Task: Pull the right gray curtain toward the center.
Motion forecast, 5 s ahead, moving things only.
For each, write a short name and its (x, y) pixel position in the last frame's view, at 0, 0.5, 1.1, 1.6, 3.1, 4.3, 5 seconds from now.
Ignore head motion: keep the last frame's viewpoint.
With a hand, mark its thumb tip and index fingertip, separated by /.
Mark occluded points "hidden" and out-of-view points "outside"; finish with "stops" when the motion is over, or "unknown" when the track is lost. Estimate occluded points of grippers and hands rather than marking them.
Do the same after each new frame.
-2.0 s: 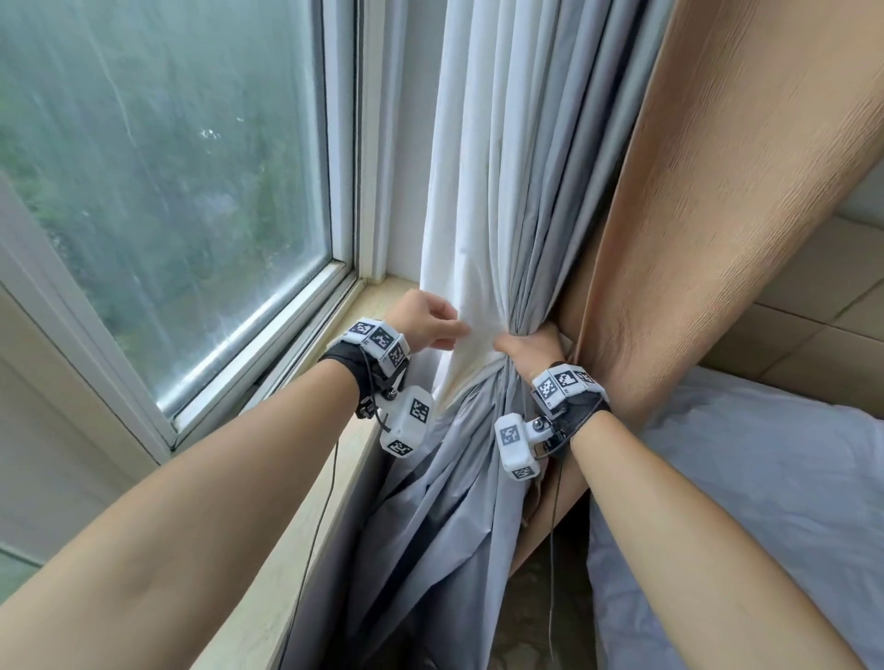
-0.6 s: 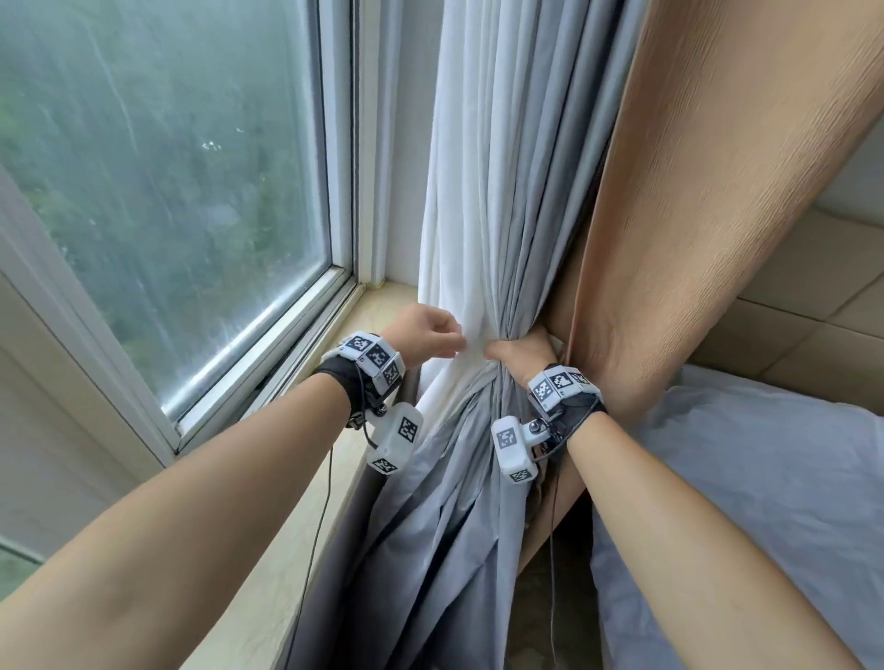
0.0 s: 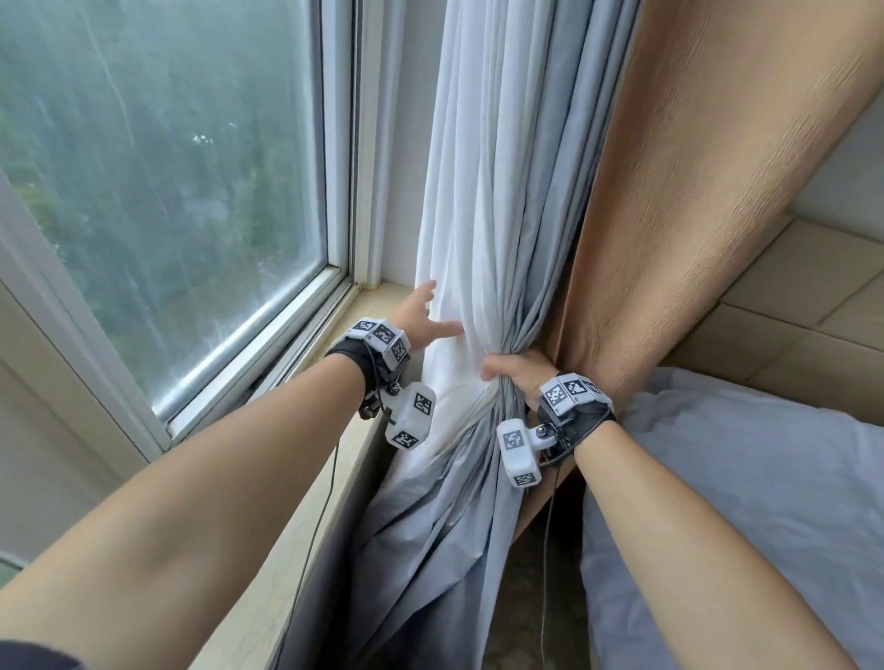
left hand: (459, 328)/(437, 289) (461, 333)/(444, 341) (438, 315)/(456, 313) (451, 321)/(437, 330) (447, 344)/(455, 349) (457, 339)/(449, 348) (455, 341)/(442, 307)
right hand: (481, 377)/(477, 364) (477, 349)/(490, 341) (468, 362)/(488, 357) (481, 356)/(491, 347) (461, 349)/(479, 335) (479, 348)/(494, 334) (466, 375)/(465, 358)

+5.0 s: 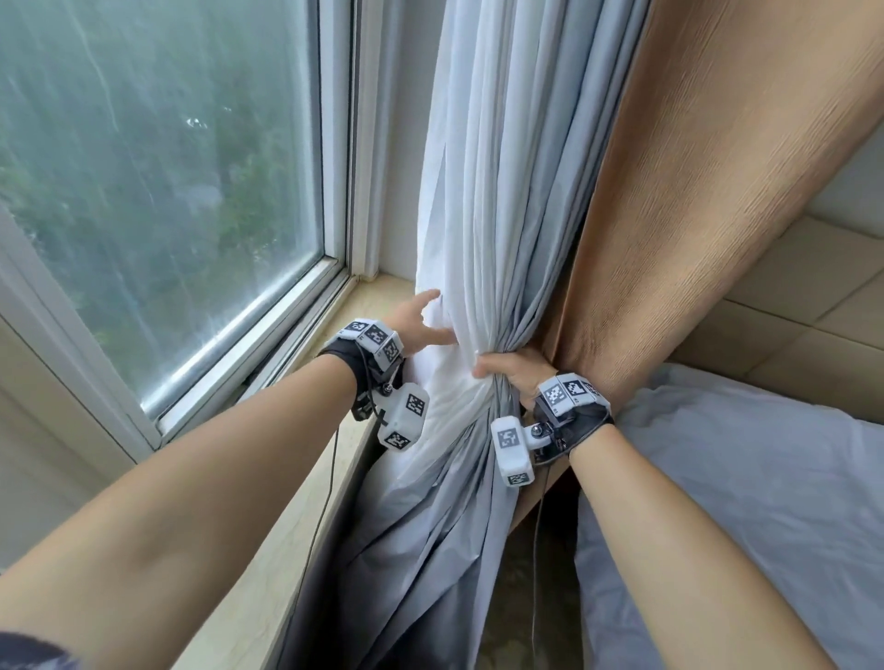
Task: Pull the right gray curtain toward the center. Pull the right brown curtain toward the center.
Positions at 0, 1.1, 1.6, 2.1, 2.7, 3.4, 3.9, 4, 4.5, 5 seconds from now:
gray curtain: (486, 283) (484, 275) (492, 289) (443, 280) (454, 313) (465, 332) (452, 327) (464, 327) (509, 350) (483, 323)
brown curtain: (691, 200) (691, 200) (691, 200) (691, 200) (783, 326) (845, 435) outside outside (830, 440) (785, 432)
left hand: (457, 337)/(443, 302) (423, 319)/(436, 315) (464, 339)/(467, 335) (473, 336)/(450, 316) (481, 364)/(456, 343) (488, 369)/(460, 347) (465, 370)/(438, 340) (481, 373)/(459, 350) (569, 419)/(514, 360) (549, 386)/(499, 350)
right hand: (468, 374)/(466, 355) (454, 352)/(473, 346) (461, 347)/(481, 342) (407, 394)/(433, 333) (536, 352)/(556, 347) (616, 405)/(602, 395) (615, 406)/(607, 413) (591, 423)/(584, 418) (534, 442)/(536, 438) (516, 463)/(511, 414)

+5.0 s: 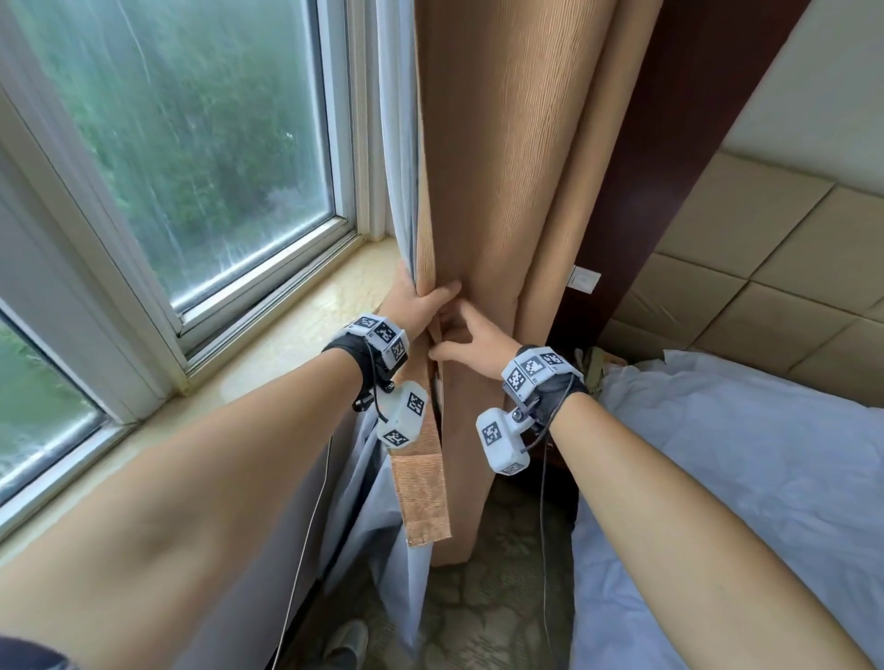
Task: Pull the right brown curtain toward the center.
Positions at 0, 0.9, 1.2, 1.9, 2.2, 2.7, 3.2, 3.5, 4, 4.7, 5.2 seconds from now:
gray curtain: (406, 235) (387, 211) (391, 218) (367, 231) (385, 230) (444, 535) (444, 525) (446, 500) (452, 477) (515, 466) (548, 452)
brown curtain: (497, 235) (432, 194) (408, 196) (462, 210) (492, 208) (532, 225) (521, 192) (517, 186) (514, 185) (542, 190) (575, 183)
left hand: (457, 288)/(430, 266) (419, 276)/(414, 263) (426, 317)/(410, 264) (414, 293)/(403, 281) (434, 300)/(417, 274) (485, 310)/(440, 277) (448, 292)/(432, 286) (455, 282)/(435, 264) (479, 291)/(458, 260) (452, 271)/(421, 258) (505, 276)/(471, 262)
right hand: (428, 353)/(435, 319) (425, 301)/(431, 296) (429, 315)/(404, 280) (518, 282)/(540, 276) (484, 293)/(481, 288) (505, 273)/(460, 287) (521, 281)/(525, 280) (498, 278)/(497, 266) (491, 256)/(463, 272) (529, 253)/(526, 249) (506, 273)/(485, 263)

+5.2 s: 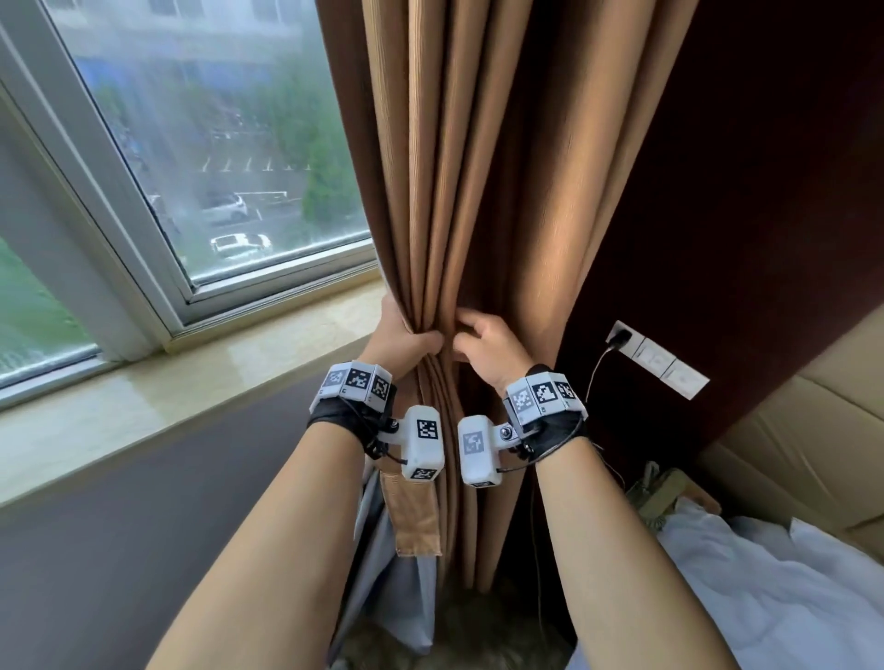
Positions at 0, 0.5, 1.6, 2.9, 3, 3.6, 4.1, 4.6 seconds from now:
gray curtain: (394, 580) (404, 582) (314, 561) (372, 546) (381, 544) (414, 531) (424, 533) (398, 528)
brown curtain: (477, 249) (471, 249) (451, 235) (478, 236) (475, 235) (487, 229) (502, 234) (478, 229)
left hand: (441, 343)/(425, 314) (439, 322)/(416, 292) (418, 323)/(394, 288) (474, 334)/(437, 282) (453, 320)/(423, 285) (442, 303)/(405, 268) (450, 305)/(411, 280) (470, 325)/(428, 263)
right hand: (446, 339)/(427, 320) (501, 311)/(478, 292) (446, 301)/(418, 309) (466, 322)/(444, 299) (486, 325)/(459, 309) (541, 290)/(548, 290) (516, 324)/(521, 320) (469, 313)/(449, 303)

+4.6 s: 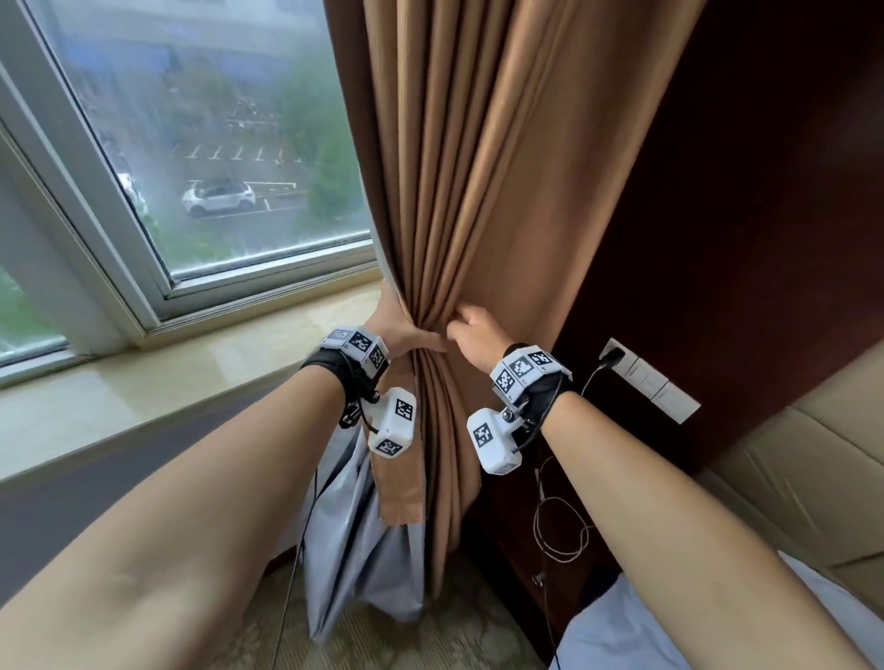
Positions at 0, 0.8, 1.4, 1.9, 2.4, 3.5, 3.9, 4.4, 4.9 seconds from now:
gray curtain: (356, 553) (373, 517) (430, 509) (466, 528) (472, 523) (443, 529) (452, 521) (472, 500) (494, 501)
brown curtain: (463, 242) (490, 228) (494, 220) (513, 226) (519, 220) (504, 232) (515, 224) (498, 212) (496, 203)
left hand: (447, 342)/(410, 274) (440, 298)/(413, 270) (458, 302)/(422, 269) (505, 311)/(449, 267) (473, 301)/(432, 265) (505, 298)/(450, 268) (484, 294)/(445, 267) (481, 286)/(440, 263) (531, 300)/(481, 241)
right hand: (448, 329)/(429, 317) (549, 297)/(552, 282) (512, 292)/(516, 294) (501, 284)/(483, 304) (579, 291)/(608, 282) (498, 258)/(479, 286) (578, 289)/(586, 274) (557, 273)/(554, 260) (499, 274)/(487, 275)

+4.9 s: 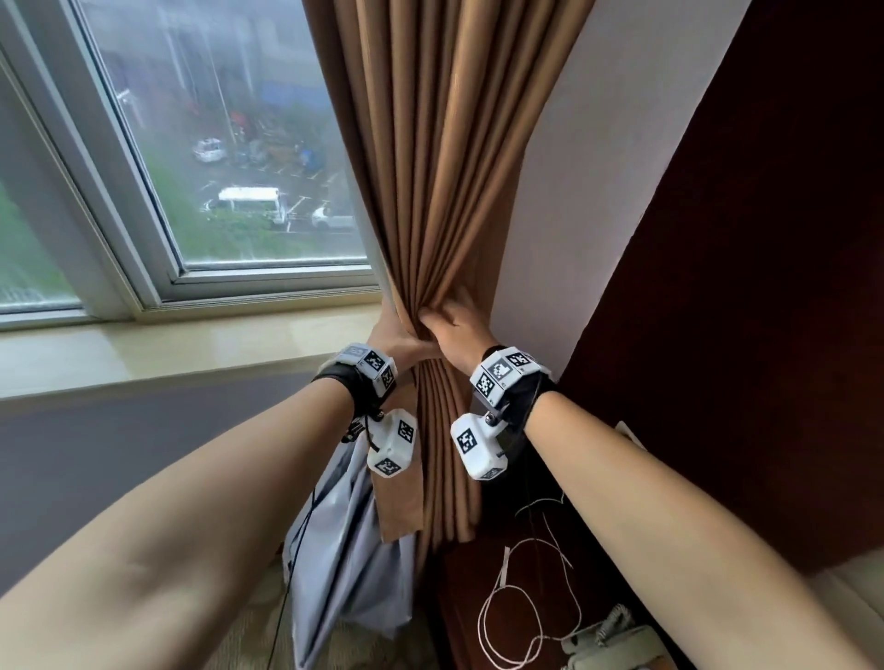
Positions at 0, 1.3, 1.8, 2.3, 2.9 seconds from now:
gray curtain: (345, 560) (265, 505) (266, 496) (267, 510) (280, 492)
brown curtain: (435, 242) (428, 245) (447, 255) (429, 256) (428, 249)
brown curtain tieback strap: (399, 497) (399, 497) (399, 497) (400, 483) (480, 389)
left hand: (459, 350)/(423, 278) (425, 354)/(413, 303) (426, 314)/(415, 297) (417, 307)/(400, 304) (412, 309)/(396, 299)

